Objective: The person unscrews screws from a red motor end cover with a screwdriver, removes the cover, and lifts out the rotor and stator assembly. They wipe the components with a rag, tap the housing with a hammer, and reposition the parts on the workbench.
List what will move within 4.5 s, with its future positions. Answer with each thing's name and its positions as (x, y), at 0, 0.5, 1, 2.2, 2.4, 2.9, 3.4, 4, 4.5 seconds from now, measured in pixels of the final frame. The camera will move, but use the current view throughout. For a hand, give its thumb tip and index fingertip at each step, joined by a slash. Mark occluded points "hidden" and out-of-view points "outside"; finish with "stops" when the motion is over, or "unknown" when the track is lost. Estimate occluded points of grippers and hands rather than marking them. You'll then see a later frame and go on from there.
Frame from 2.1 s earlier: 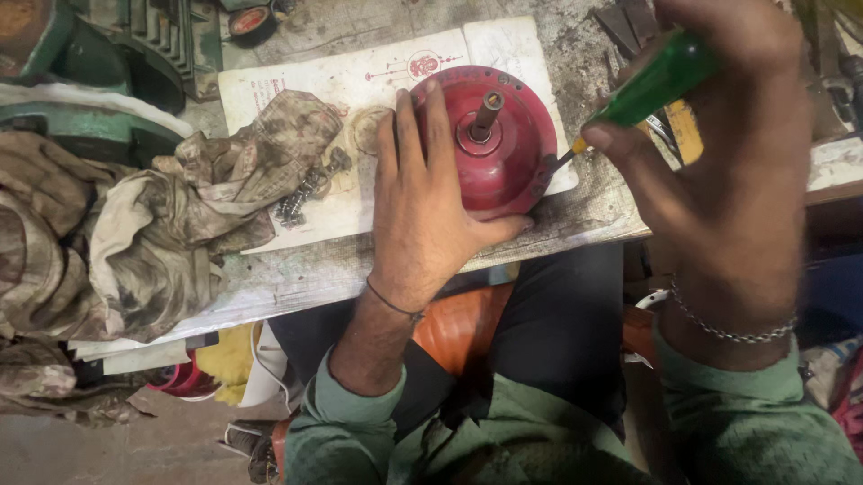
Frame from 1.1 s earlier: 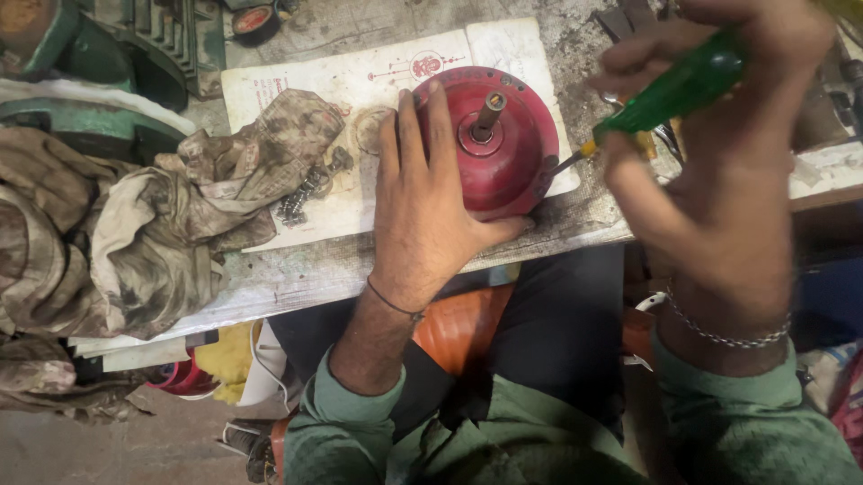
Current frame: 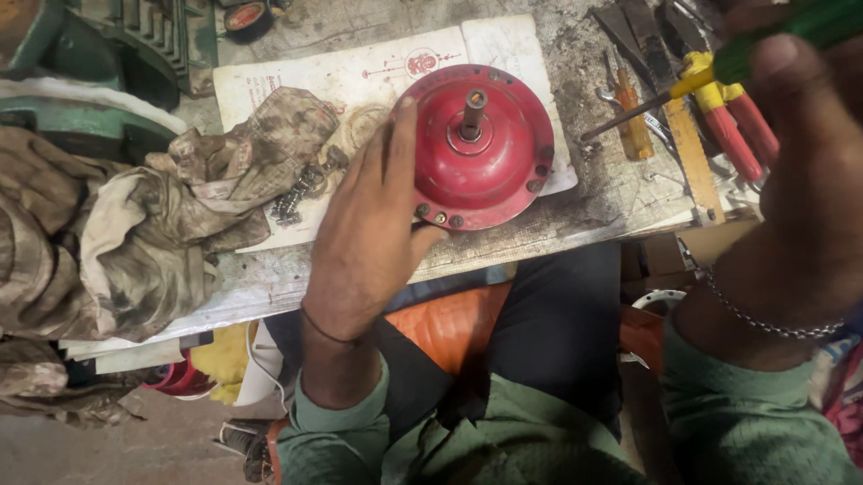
green-handled screwdriver: (728, 65) (668, 97) (629, 103) (616, 120) (614, 119) (617, 122) (615, 117) (621, 119) (630, 113)
left hand: (448, 230)/(403, 94) (507, 228)/(430, 93) (526, 217)/(445, 96) stops
right hand: (775, 78)/(750, 67) (696, 98)/(713, 68) (645, 117)/outside (635, 104)/(680, 37) (593, 145)/(678, 48) (577, 153)/(675, 48) (581, 151)/(683, 50) (587, 147)/(700, 44) (583, 142)/(708, 43)

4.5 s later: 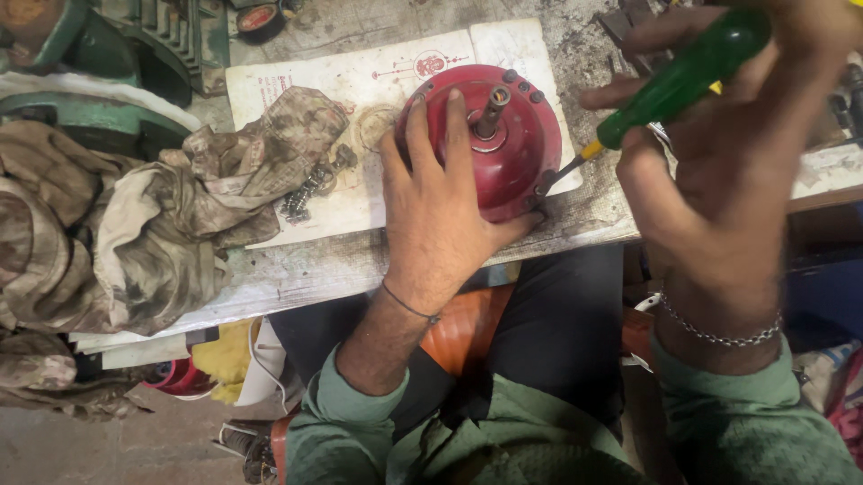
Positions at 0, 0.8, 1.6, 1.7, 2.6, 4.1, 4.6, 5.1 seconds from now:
green-handled screwdriver: (636, 115) (668, 103) (636, 108) (633, 106) (616, 145) (625, 126) (616, 129) (623, 130)
left hand: (532, 222)/(450, 97) (534, 230)/(473, 77) (537, 215)/(482, 91) (533, 215)/(481, 91) (535, 218)/(483, 93) (538, 213)/(483, 90) (541, 215)/(479, 94) (537, 221)/(477, 96)
right hand: (590, 144)/(714, 46) (690, 127)/(763, 41) (649, 121)/(724, 47) (648, 121)/(725, 45) (615, 173)/(665, 78) (624, 154)/(760, 11) (602, 173)/(746, 28) (603, 163)/outside

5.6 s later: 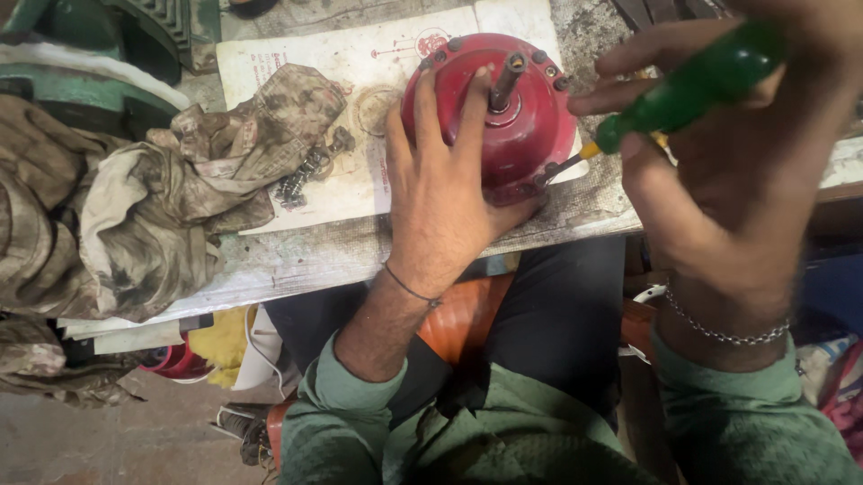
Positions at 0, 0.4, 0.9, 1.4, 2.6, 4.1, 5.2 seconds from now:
green-handled screwdriver: (636, 119) (638, 110) (635, 117) (643, 115) (733, 43) (377, 134) (401, 152)
small amber-handled screwdriver: (643, 114) (643, 114) (643, 114) (643, 114) (643, 114) hidden (557, 107)
left hand: (536, 204)/(480, 76) (539, 205)/(477, 78) (534, 202)/(477, 79) (541, 200)/(482, 79) (484, 182)/(421, 73) (368, 105)/(397, 95) (426, 125)/(404, 90)
right hand: (618, 141)/outside (617, 139)/outside (606, 141)/(756, 4) (640, 136)/(747, 25) (758, 90)/(773, 67) (656, 77)/(636, 69) (526, 209)/(532, 64)

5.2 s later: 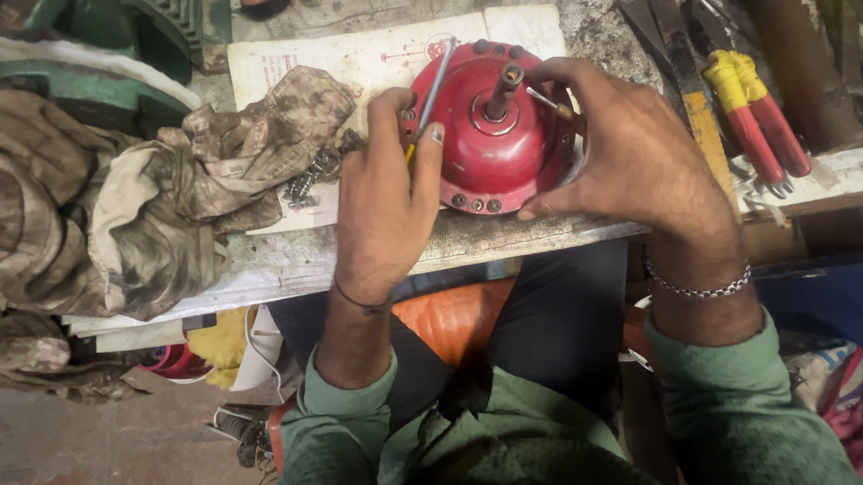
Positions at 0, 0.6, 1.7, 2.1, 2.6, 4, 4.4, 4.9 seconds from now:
green-handled screwdriver: (409, 155) (401, 139) (581, 129) (575, 129) (542, 187) (420, 175) (333, 191) (314, 214)
small amber-handled screwdriver: (564, 113) (580, 90) (626, 110) (648, 119) (597, 220) hidden hidden (609, 95)
left hand: (433, 129)/(412, 94) (418, 116)/(414, 116) (400, 158)/(412, 85) (453, 197)/(498, 132) (500, 193)/(522, 149) (386, 148)/(437, 129) (349, 179)/(367, 145) (339, 199)/(362, 186)
right hand: (530, 214)/(539, 70) (519, 195)/(564, 62) (588, 152)/(587, 105) (607, 145)/(598, 94) (570, 202)/(565, 168) (537, 171)/(512, 162) (616, 103)/(612, 75) (608, 108)/(600, 81)

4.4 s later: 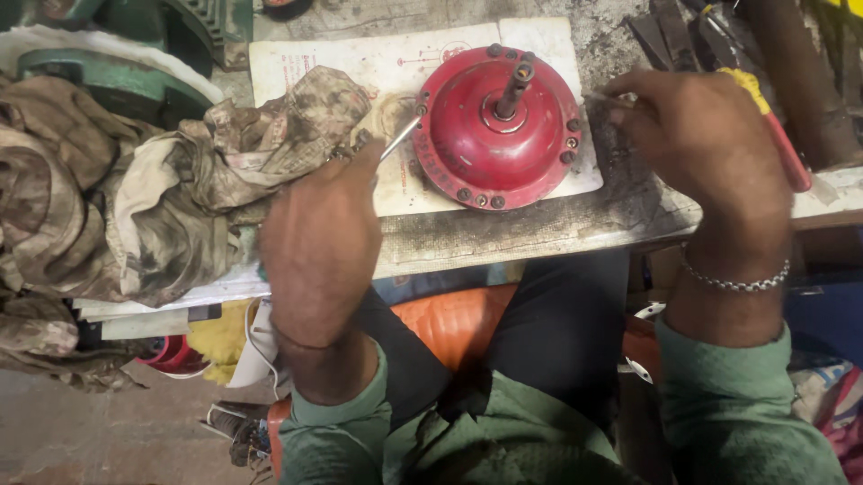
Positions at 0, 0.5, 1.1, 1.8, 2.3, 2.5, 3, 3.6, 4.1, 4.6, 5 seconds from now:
green-handled screwdriver: (344, 189) (323, 211) (328, 175) (326, 174) (323, 182) (321, 165) (329, 164) (359, 86) (357, 100) stops
small amber-handled screwdriver: hidden (615, 107) (608, 122) (596, 119) (599, 120) (603, 128) (601, 119) hidden hidden (587, 126) (599, 123)
left hand: (360, 178)/(379, 145) (349, 197)/(371, 186) (361, 165)/(377, 157) (370, 169)/(394, 152) (389, 167)/(395, 159) (369, 159)/(399, 138) (386, 154)/(385, 159) (385, 85)/(388, 46) (553, 112)/(454, 42) (517, 95)/(445, 47) (531, 88)/(457, 14)
right hand: (623, 116)/(619, 88) (614, 120)/(607, 94) (609, 130)/(604, 113) (609, 123)/(595, 109) (624, 124)/(623, 120) (604, 135)/(601, 119) (609, 126)/(594, 111) (615, 127)/(623, 131) (614, 142)/(627, 139) (596, 134)/(593, 118) (622, 120)/(613, 96)

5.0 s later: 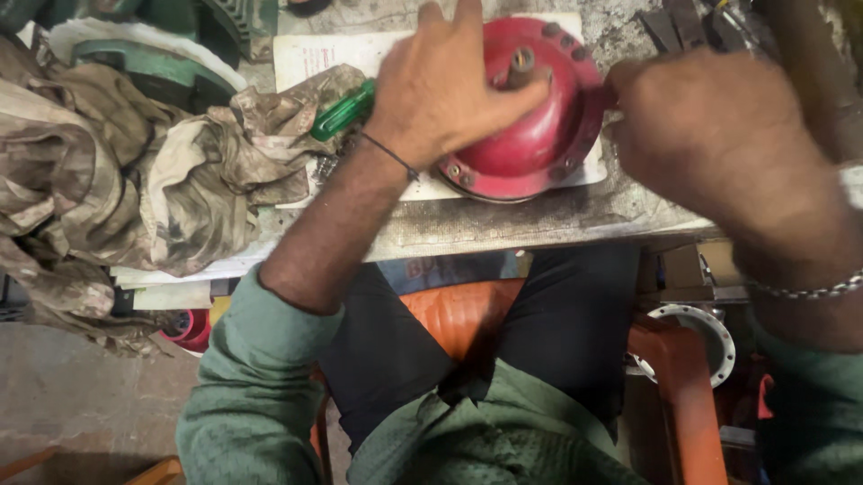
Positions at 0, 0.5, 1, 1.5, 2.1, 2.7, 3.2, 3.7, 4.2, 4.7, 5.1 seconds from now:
red motor cover with shaft and stator: (519, 108) (447, 60) (405, 61) (426, 87) (476, 110) (504, 112) (513, 103) stops
round dark motor housing with yellow ring: (502, 168) (502, 168) (501, 126) (527, 95) (582, 37) stops
small amber-handled screwdriver: (607, 117) (624, 112) (643, 106) stops
left hand: (542, 82)/(472, 10) outside/(435, 11) outside/(415, 35) (370, 4)/(455, 36) (402, 60)/(499, 61) (398, 86)/(490, 114) (432, 210)/(432, 187) (431, 200)/(430, 188) (423, 202)/(424, 191) (359, 157)/(362, 145) (377, 169)/(378, 156)
right hand: (632, 114)/(625, 91) (648, 89)/(654, 53) (523, 218)/(525, 169) (564, 166)/(571, 128) (511, 189)/(556, 47) (482, 187)/(553, 46) (484, 171)/(565, 42) (484, 174)/(565, 41) (487, 177)/(567, 41) (499, 177)/(571, 43) (493, 179)/(569, 43)

